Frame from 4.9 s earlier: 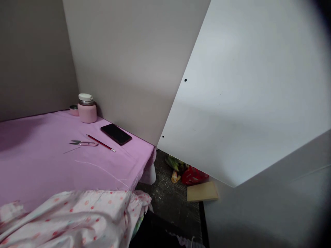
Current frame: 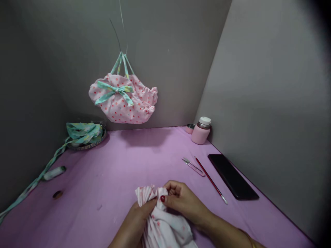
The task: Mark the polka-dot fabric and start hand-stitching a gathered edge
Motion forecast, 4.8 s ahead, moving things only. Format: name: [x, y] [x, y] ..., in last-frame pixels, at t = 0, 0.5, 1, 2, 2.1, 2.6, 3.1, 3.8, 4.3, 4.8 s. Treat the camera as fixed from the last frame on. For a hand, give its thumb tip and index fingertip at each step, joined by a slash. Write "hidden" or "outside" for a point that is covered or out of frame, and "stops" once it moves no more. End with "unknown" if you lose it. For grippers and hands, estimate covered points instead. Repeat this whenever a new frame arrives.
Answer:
pink polka-dot fabric piece: [161, 220] [165, 218] [158, 215] [154, 216] [155, 215] [156, 214] [159, 215] [158, 215] [161, 215] [159, 213]
threaded sewing needle: hidden hidden hidden hidden hidden hidden [166, 192] [162, 198] [163, 198] [166, 184]
right hand: [160, 202]/[163, 197] [165, 183]/[167, 194] [162, 209]/[170, 204] [162, 226]/[155, 218] [163, 229]/[160, 215] [159, 204]/[168, 205] [170, 189]/[169, 196] [170, 201]/[163, 208] [169, 202]/[161, 203] [171, 183]/[169, 180]

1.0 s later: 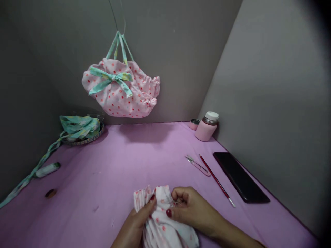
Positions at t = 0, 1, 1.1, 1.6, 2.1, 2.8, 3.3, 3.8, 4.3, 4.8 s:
small brass ring thimble: [51, 194] [51, 194] [51, 194] [51, 194] [51, 194] [51, 194] [51, 194] [51, 194] [51, 194] [79, 175]
threaded sewing needle: hidden hidden hidden hidden [169, 195] [164, 201] [166, 200] [169, 184] hidden hidden
right hand: [165, 215]/[173, 207] [164, 233]/[157, 223] [166, 236]/[162, 220] [161, 210]/[171, 209] [174, 192]/[172, 199] [173, 204]/[165, 213] [172, 205]/[163, 206] [174, 183]/[172, 179] [31, 213]/[15, 210] [58, 182]/[60, 176]

